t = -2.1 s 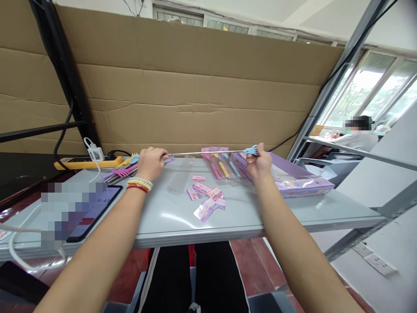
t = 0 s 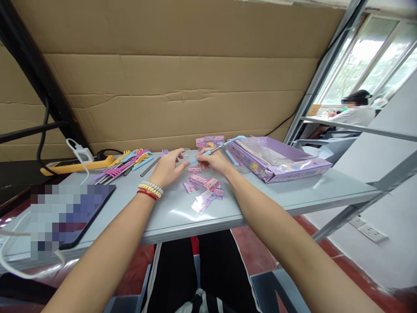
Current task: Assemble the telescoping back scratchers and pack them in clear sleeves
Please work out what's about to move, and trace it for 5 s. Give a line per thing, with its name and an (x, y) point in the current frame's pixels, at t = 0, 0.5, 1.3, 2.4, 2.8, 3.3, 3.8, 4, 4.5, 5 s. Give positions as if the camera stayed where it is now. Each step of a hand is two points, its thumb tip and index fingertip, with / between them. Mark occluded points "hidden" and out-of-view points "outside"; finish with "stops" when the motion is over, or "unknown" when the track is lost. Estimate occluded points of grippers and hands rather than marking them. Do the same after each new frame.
blue telescoping back scratcher: (217, 149) (222, 151) (222, 147) (202, 150) (207, 151) (203, 158) (205, 159) (206, 158) (204, 156) (198, 153)
clear plastic sleeve: hidden (185, 153) (184, 156) (171, 125) (168, 120) (147, 123) (141, 125) (150, 127) (157, 117) (142, 125)
left hand: (187, 161)/(186, 152) (194, 169)/(194, 170) (193, 173)/(194, 175) (185, 144)/(178, 150) (192, 150)/(187, 151) (181, 141)/(177, 146) (178, 139)/(176, 143) (186, 143)/(184, 147) (201, 157)/(198, 155) (180, 137)/(178, 143)
right hand: (195, 156)/(198, 158) (204, 154)/(205, 158) (206, 145)/(211, 158) (195, 152)/(200, 158) (193, 160)/(202, 161) (196, 157)/(203, 164) (198, 155)/(201, 167) (197, 156)/(201, 165) (197, 155)/(204, 162) (198, 155)/(203, 159)

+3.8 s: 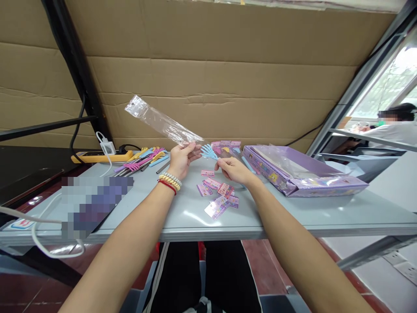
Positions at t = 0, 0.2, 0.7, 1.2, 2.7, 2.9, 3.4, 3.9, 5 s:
blue telescoping back scratcher: (222, 163) (223, 163) (222, 160) (215, 157) (193, 144) (194, 141) (195, 141) (202, 141) (226, 151)
clear plastic sleeve: (164, 125) (172, 127) (180, 118) (166, 125) (186, 138) (188, 134) (191, 137) (201, 138) (229, 146)
left hand: (198, 141)/(195, 145) (206, 146)/(202, 149) (219, 162)/(216, 159) (200, 139)/(197, 145) (208, 150)/(205, 154) (212, 153)/(209, 157) (215, 154)/(211, 159) (219, 161)/(210, 165) (223, 174)/(217, 175)
right hand: (215, 159)/(216, 172) (215, 160)/(217, 169) (215, 159)/(220, 167) (215, 159)/(219, 164) (210, 171)/(214, 168) (208, 171)/(216, 170) (208, 170)/(217, 168) (206, 174)/(221, 175) (220, 152)/(224, 160)

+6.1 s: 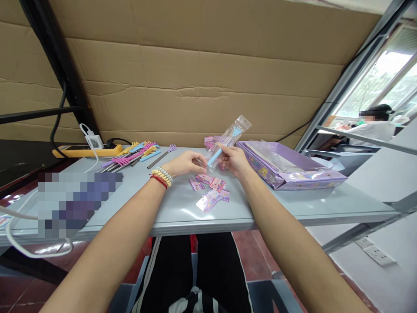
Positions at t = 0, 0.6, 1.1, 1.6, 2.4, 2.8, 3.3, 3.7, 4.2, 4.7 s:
blue telescoping back scratcher: (223, 147) (219, 146) (218, 144) (200, 138) (196, 159) (199, 161) (197, 158) (197, 160) stops
clear plastic sleeve: (226, 143) (220, 141) (219, 139) (204, 134) (200, 158) (202, 159) (200, 158) (200, 159) stops
pink label card: hidden hidden hidden (204, 179) (228, 148) (232, 149) (241, 147) (233, 148) (238, 143) (234, 148)
left hand: (207, 173)/(207, 169) (211, 171)/(210, 156) (210, 170)/(211, 167) (188, 160)/(189, 157) (178, 174)/(177, 174) (178, 174)/(177, 174) (176, 173)/(175, 173) (175, 173)/(175, 173) (177, 175)/(177, 175) (177, 177)/(178, 176)
right hand: (218, 143)/(222, 152) (211, 149)/(215, 155) (210, 150)/(214, 154) (202, 179)/(211, 175) (225, 153)/(228, 154) (229, 152)/(232, 154) (236, 148)/(239, 148) (228, 150)/(238, 147) (236, 145)/(237, 139) (232, 147)/(236, 142)

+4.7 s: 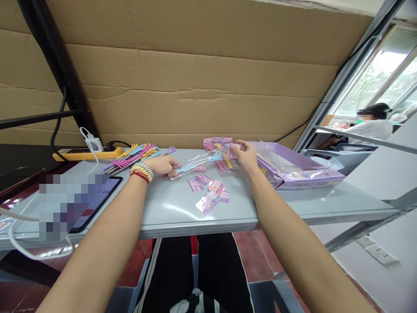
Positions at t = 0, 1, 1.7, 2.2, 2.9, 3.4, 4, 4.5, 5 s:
blue telescoping back scratcher: (199, 163) (195, 164) (201, 166) (204, 149) (206, 139) (198, 147) (215, 140) (241, 152) (239, 150)
clear plastic sleeve: (201, 163) (197, 163) (203, 165) (206, 145) (204, 133) (194, 144) (213, 136) (240, 151) (238, 149)
pink label card: (233, 149) (225, 153) (228, 152) (218, 124) (211, 105) (191, 126) (210, 120) (229, 141) (229, 138)
left hand: (177, 178)/(177, 177) (175, 178)/(175, 177) (179, 180)/(178, 179) (201, 170)/(196, 169) (212, 163)/(205, 163) (212, 163)/(202, 169) (207, 157)/(209, 163) (198, 161)/(200, 163) (198, 161)/(200, 163)
right hand: (230, 148)/(234, 143) (224, 152)/(230, 152) (224, 153)/(228, 153) (215, 155)/(223, 149) (207, 171)/(209, 167) (202, 171)/(214, 170) (218, 158)/(226, 163) (241, 166)/(245, 166) (244, 169)/(245, 165)

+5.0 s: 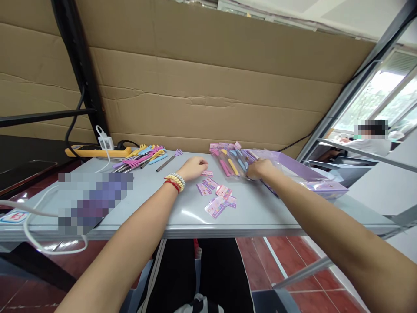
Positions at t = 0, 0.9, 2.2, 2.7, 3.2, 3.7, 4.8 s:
blue telescoping back scratcher: (248, 157) (255, 165) stops
clear plastic sleeve: (247, 156) (258, 164) stops
purple telescoping back scratcher: (169, 160) (173, 157) (235, 155) (226, 157) (227, 155) (224, 158) (223, 160)
blue handle grip: (158, 158) (158, 158) (158, 158) (158, 158) (158, 158) (165, 156) (189, 181)
pink telescoping back scratcher: hidden (145, 156) (145, 156) (145, 156) (145, 156) (142, 159) (134, 161)
left hand: (207, 166)/(208, 167) (175, 163)/(172, 160) (205, 176)/(205, 176) (204, 166)/(205, 164) (193, 153)/(189, 160) (167, 162)/(151, 157) (165, 158)/(150, 157)
right hand: (249, 176)/(251, 172) (222, 164)/(217, 164) (223, 150)/(223, 157) (212, 158)/(212, 159) (219, 150)/(216, 156) (218, 150)/(216, 157) (213, 153)/(213, 161)

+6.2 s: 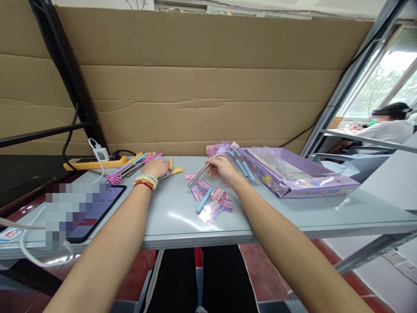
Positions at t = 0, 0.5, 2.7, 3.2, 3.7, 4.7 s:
purple telescoping back scratcher: (210, 163) (225, 153) (223, 156) (221, 155) (222, 152) (203, 158)
purple handle grip: hidden (191, 167) (196, 172) (194, 174) (190, 175) (175, 159)
left hand: (168, 163)/(165, 171) (186, 170)/(185, 173) outside unknown
right hand: (205, 161)/(206, 164) (223, 147)/(222, 153) (221, 147)/(221, 155) (218, 147)/(219, 155) (215, 145)/(216, 154) (218, 149)/(222, 152)

